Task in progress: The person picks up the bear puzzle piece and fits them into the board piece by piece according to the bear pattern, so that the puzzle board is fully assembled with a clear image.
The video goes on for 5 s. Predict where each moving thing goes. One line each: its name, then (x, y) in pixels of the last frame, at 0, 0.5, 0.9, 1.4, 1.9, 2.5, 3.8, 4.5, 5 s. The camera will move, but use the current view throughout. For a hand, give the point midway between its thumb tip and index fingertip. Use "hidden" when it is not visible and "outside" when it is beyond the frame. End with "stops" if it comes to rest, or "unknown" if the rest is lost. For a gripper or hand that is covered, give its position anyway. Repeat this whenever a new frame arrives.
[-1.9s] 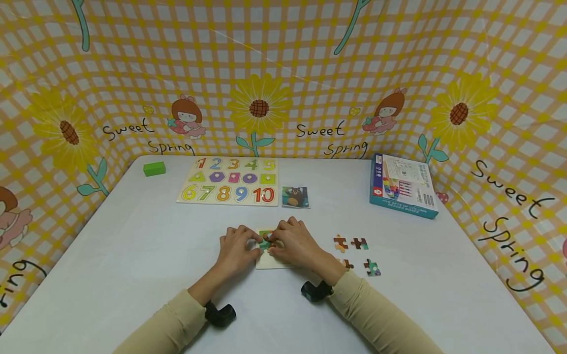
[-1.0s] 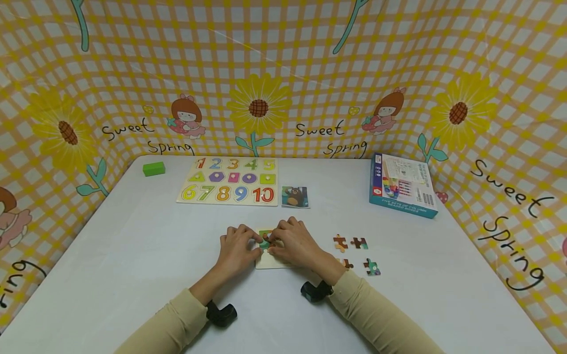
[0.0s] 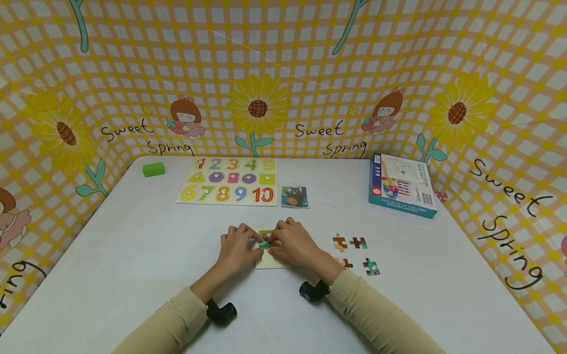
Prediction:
orange and brown bear-chest puzzle piece: (339, 243) (339, 243) (339, 243) (340, 242) (340, 242) (340, 242) (310, 241) (282, 244) (276, 244)
right hand: (285, 246) (285, 245) (296, 242) (332, 236) (353, 241) (359, 241) (328, 242) (303, 243) (298, 243)

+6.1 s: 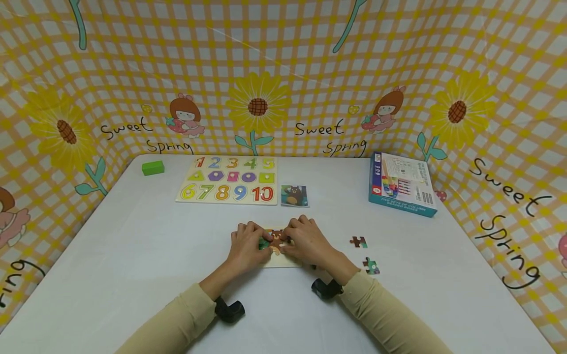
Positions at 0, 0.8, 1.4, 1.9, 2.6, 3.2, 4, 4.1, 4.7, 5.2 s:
dark brown and teal puzzle piece: (359, 242) (359, 242) (359, 242) (359, 241) (358, 241) (359, 242) (354, 240) (348, 240) (313, 244) (295, 246)
right hand: (297, 244) (297, 244) (299, 244) (329, 240) (372, 242) (377, 242) (373, 241) (368, 241) (333, 244) (315, 243)

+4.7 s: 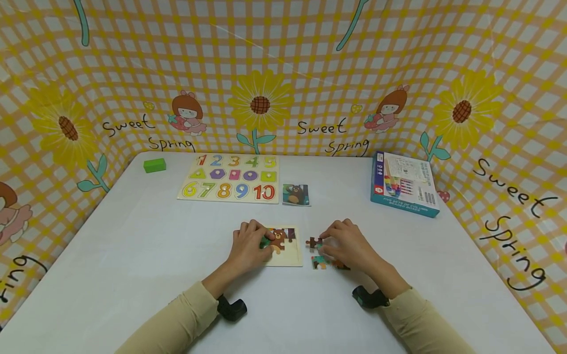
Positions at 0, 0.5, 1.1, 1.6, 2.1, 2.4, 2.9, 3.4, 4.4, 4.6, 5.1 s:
dark brown and teal puzzle piece: (315, 243) (296, 245) (291, 243) stops
left hand: (288, 243) (288, 243) (289, 243) (290, 242) (299, 242) (300, 242) (300, 242) (291, 241) (275, 253) stops
right hand: (335, 243) (317, 242) (310, 243) (310, 243) (310, 244) (310, 243) (310, 242) (310, 243) (310, 243) (313, 242) (333, 256)

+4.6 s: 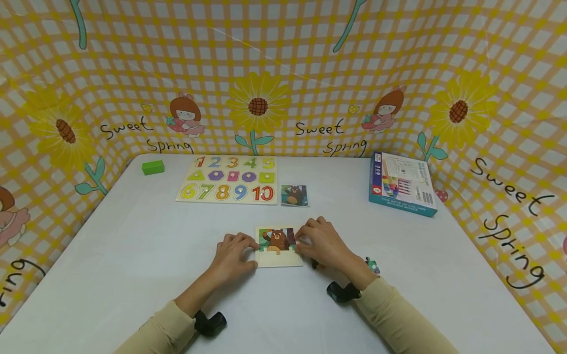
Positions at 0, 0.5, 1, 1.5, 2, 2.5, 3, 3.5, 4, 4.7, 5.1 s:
teal corner puzzle piece with bear foot: hidden (317, 262) (318, 263) (318, 263) (315, 260) (304, 257) (276, 255) (266, 256) stops
right hand: (311, 243) (331, 256) (337, 262) (336, 262) (333, 260) (321, 254) (293, 251) (283, 251) (282, 249) (290, 258) (288, 257)

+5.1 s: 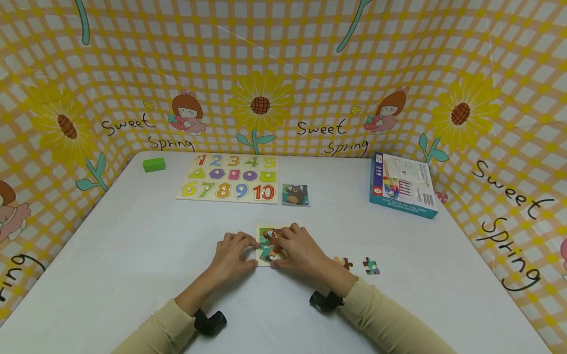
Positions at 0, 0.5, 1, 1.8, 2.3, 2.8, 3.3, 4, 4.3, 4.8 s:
right hand: (289, 257) (288, 256) (287, 254) (287, 254) (286, 254) (291, 252) (317, 249) (358, 262) stops

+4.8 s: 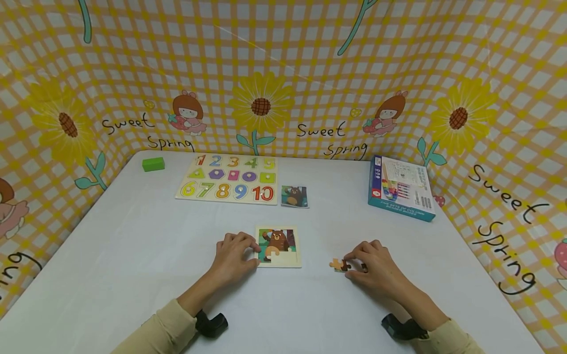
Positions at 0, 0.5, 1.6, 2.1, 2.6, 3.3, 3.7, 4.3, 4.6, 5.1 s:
orange and brown bear-belly puzzle piece: (340, 265) (339, 264) (292, 254) (279, 253) stops
left hand: (275, 256) (275, 255) (275, 255) (275, 255) (275, 255) (285, 253) stops
right hand: (359, 266) (358, 264) (313, 254) (302, 254) stops

